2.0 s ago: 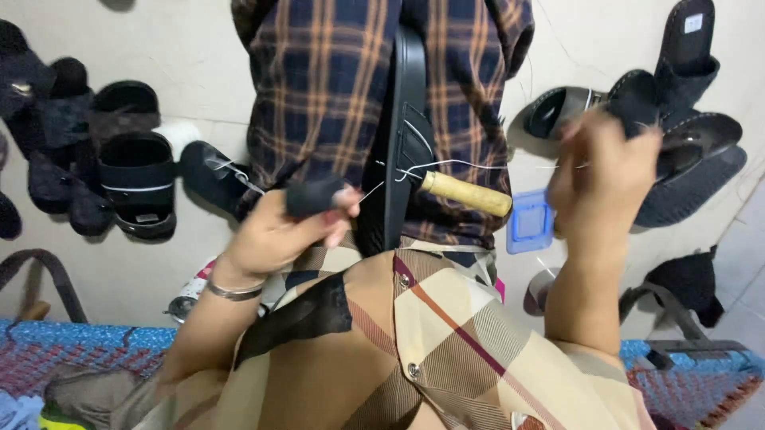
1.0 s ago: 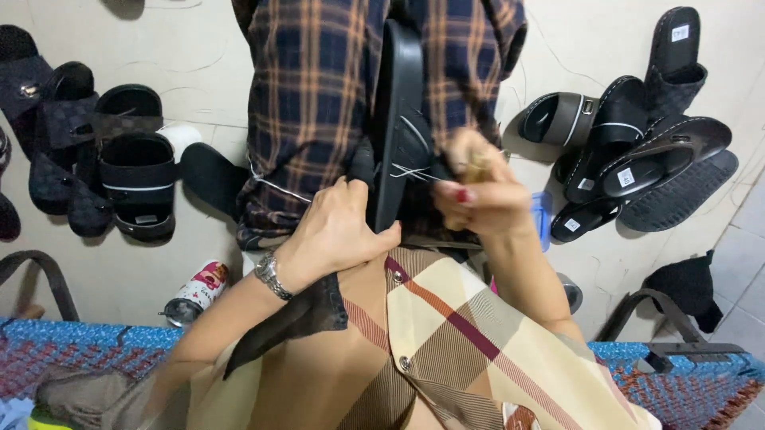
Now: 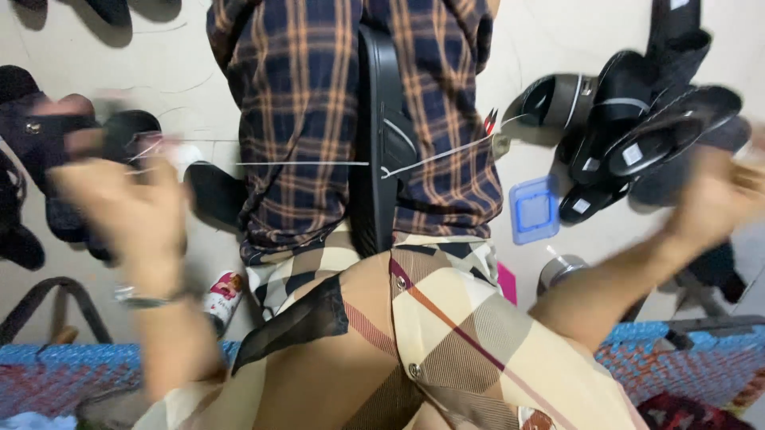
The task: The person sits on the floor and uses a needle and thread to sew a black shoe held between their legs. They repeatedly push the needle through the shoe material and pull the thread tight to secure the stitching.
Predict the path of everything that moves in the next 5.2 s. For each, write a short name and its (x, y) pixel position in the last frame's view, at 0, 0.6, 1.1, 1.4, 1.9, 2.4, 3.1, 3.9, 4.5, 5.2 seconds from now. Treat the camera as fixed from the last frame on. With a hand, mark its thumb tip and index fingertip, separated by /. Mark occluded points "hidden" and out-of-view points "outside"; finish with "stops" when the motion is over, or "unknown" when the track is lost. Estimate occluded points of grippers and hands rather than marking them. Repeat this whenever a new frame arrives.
black slide sandal with white stripe: (382, 141) (382, 141) (386, 136) (374, 129) (382, 131) (386, 122) (397, 146) (377, 125) (386, 127) (381, 136)
wooden-handled sewing awl: (747, 161) (489, 108) (452, 111) (446, 132) (437, 163) (405, 155) (413, 148) (382, 150) (391, 159) (470, 169)
white sewing thread: (400, 170) (399, 160) (382, 171) (372, 178) (355, 190) (355, 190) (355, 190) (364, 177) (365, 160) (402, 164)
spool of white thread: (185, 159) (185, 159) (185, 159) (177, 143) (153, 95) (153, 95) (177, 98) (175, 117) stops
left hand: (168, 144)/(124, 131) (351, 235)/(328, 256) unknown
right hand: (650, 135)/(659, 115) (446, 103)/(452, 109) (407, 103)/(413, 34) (477, 167)/(440, 118) (431, 178)/(398, 154) (412, 174)/(388, 144) (421, 166)/(421, 140) (389, 171)/(389, 147) (413, 168)/(397, 154) (430, 190)/(441, 161)

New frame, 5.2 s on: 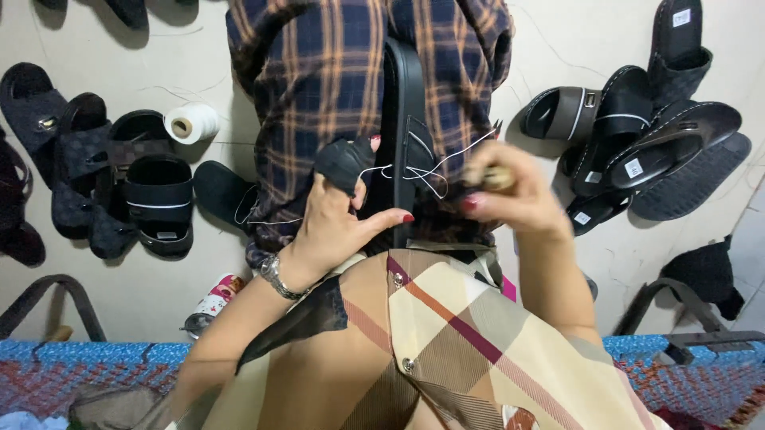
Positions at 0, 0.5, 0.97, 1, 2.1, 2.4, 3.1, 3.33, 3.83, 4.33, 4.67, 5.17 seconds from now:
black slide sandal with white stripe: (405, 143) (405, 143) (405, 143) (405, 143) (405, 143) (405, 143) (412, 132) (408, 126) (414, 130) (417, 135) (418, 134) (410, 144)
wooden-handled sewing awl: (493, 178) (451, 183) (602, 164) (535, 170) (518, 158) (541, 147) (464, 167) (451, 164) (435, 149) (489, 182) (484, 175) (479, 180)
white sewing thread: (421, 172) (417, 168) (428, 168) (429, 166) (452, 147) (452, 147) (452, 147) (452, 147) (386, 160) (430, 162) (420, 161) (437, 154)
left hand: (410, 211)/(355, 200) (380, 197)/(363, 179) (352, 177)/(349, 161) (359, 187)/(337, 178) (187, 168)/(174, 140) (303, 189)/(250, 98) (403, 221)/(407, 84) (405, 223)/(400, 95) (357, 203)/(363, 167) (410, 200)/(374, 157) (406, 202)/(343, 194) (389, 189)/(377, 145)
right hand: (452, 198)/(463, 170) (466, 175)/(450, 156) (572, 189)/(576, 180) (524, 193)/(531, 167) (521, 170)/(516, 159) (536, 155)/(529, 131) (480, 188)/(428, 148) (450, 186)/(424, 148) (437, 172)/(449, 164) (507, 197)/(471, 170) (442, 175)/(458, 160) (485, 185)/(496, 174)

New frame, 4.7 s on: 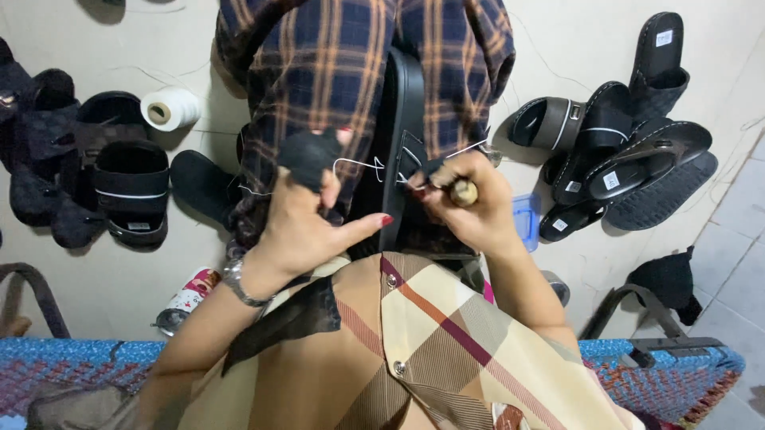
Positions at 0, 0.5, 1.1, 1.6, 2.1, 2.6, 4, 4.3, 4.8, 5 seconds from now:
wooden-handled sewing awl: (463, 191) (457, 196) (487, 184) (520, 104) (455, 170) (453, 164) (448, 178) (431, 171) (421, 165) (428, 168)
white sewing thread: (400, 177) (417, 170) (416, 172) (417, 167) (369, 171) (369, 171) (376, 182) (363, 173) (370, 166) (369, 163)
left hand: (385, 217)/(321, 208) (368, 203)/(358, 159) (330, 190)/(293, 197) (348, 196)/(293, 215) (250, 133)/(195, 51) (390, 219)/(394, 88) (377, 216)/(362, 181) (348, 184)/(317, 173) (359, 174)/(362, 162) (357, 167)/(352, 153)
right hand: (421, 189)/(438, 176) (463, 201)/(474, 191) (490, 187)/(480, 147) (475, 95)/(478, 107) (448, 183)/(419, 156) (461, 182)/(416, 147) (461, 199)/(420, 169) (440, 182)/(385, 149) (422, 177)/(402, 143) (428, 172)/(372, 137)

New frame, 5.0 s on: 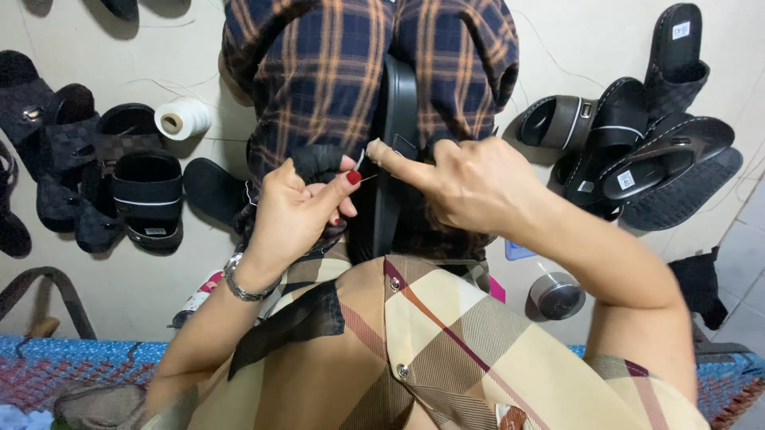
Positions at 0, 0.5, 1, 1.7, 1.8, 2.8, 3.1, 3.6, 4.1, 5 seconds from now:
wooden-handled sewing awl: (428, 177) (535, 220) (492, 180) hidden hidden hidden (459, 166) (451, 168) (418, 162) (418, 163)
white sewing thread: (368, 172) (424, 181) (422, 182) (411, 173) (416, 172) (408, 169) (363, 176) (363, 176) (363, 176) (373, 186)
left hand: (357, 176)/(352, 162) (393, 200)/(366, 166) (410, 216)/(367, 150) (169, 151)/(98, 151) (160, 150)/(96, 109) (198, 169)/(193, 196) (363, 215)/(345, 90) (398, 222)/(393, 96) (379, 208)/(369, 107) (355, 192)/(363, 172)
right hand: (429, 180)/(371, 147) (506, 216)/(472, 170) (454, 200)/(465, 178) (752, 144)/(729, 135) (752, 145)/(732, 131) (506, 136)/(505, 95) (449, 181)/(419, 152) (452, 196)/(413, 145) (411, 177)/(409, 151) (426, 177)/(426, 166)

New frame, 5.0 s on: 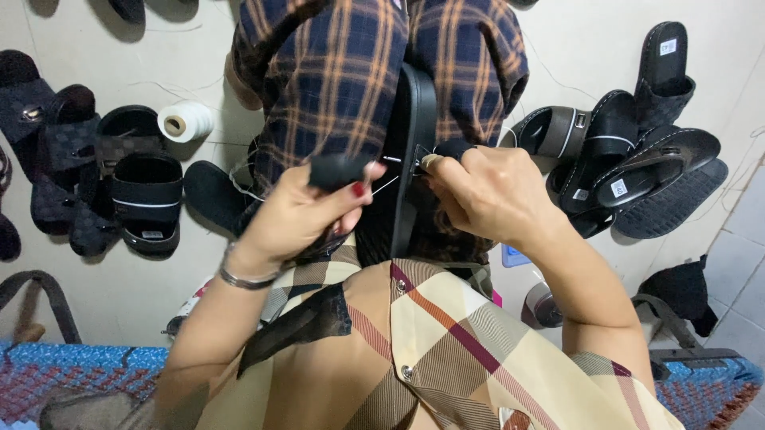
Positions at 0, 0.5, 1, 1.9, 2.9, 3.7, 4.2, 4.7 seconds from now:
wooden-handled sewing awl: (429, 164) (524, 210) (480, 177) outside (531, 101) (459, 166) (432, 149) (479, 192)
white sewing thread: (385, 185) (435, 177) (424, 171) (417, 161) (421, 150) (380, 164) (388, 170) (426, 169)
left hand: (368, 190)/(377, 170) (402, 197)/(371, 143) (411, 208)/(372, 136) (163, 131)/(123, 134) (335, 231)/(329, 253) (408, 213)/(398, 94) (368, 217)/(369, 189) (410, 198)/(376, 157)
right hand: (437, 178)/(437, 166) (541, 230)/(498, 189) (465, 179)/(490, 157) (761, 143)/(742, 172) (493, 98)/(505, 87) (458, 193)/(425, 149) (433, 174)/(447, 166) (494, 212)/(461, 180)

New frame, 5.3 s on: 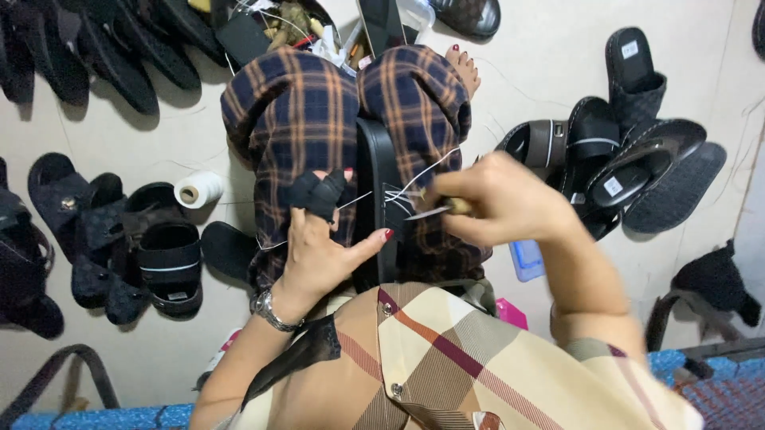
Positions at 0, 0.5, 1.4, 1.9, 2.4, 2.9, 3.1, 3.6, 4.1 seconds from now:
wooden-handled sewing awl: (454, 207) (713, 150) (477, 119) (455, 151) (436, 178) (401, 175) (399, 171) (456, 202) (443, 175)
white sewing thread: (400, 193) (391, 200) (385, 172) (376, 197) (376, 197) (376, 197) (364, 204) (406, 195) (387, 181)
left hand: (382, 235)/(342, 175) (207, 191)/(183, 195) (356, 232)/(320, 253) (236, 194)/(190, 183) (376, 236)/(359, 122) (382, 232)/(357, 129) (335, 233)/(340, 216) (383, 222)/(338, 187) (390, 221)/(348, 182)
right hand: (442, 214)/(429, 206) (683, 130)/(701, 110) (440, 116)/(444, 129) (493, 157)/(477, 122) (428, 193)/(398, 170) (396, 190)/(385, 170) (400, 195)/(412, 185) (477, 218)/(436, 192) (404, 179)/(416, 159)

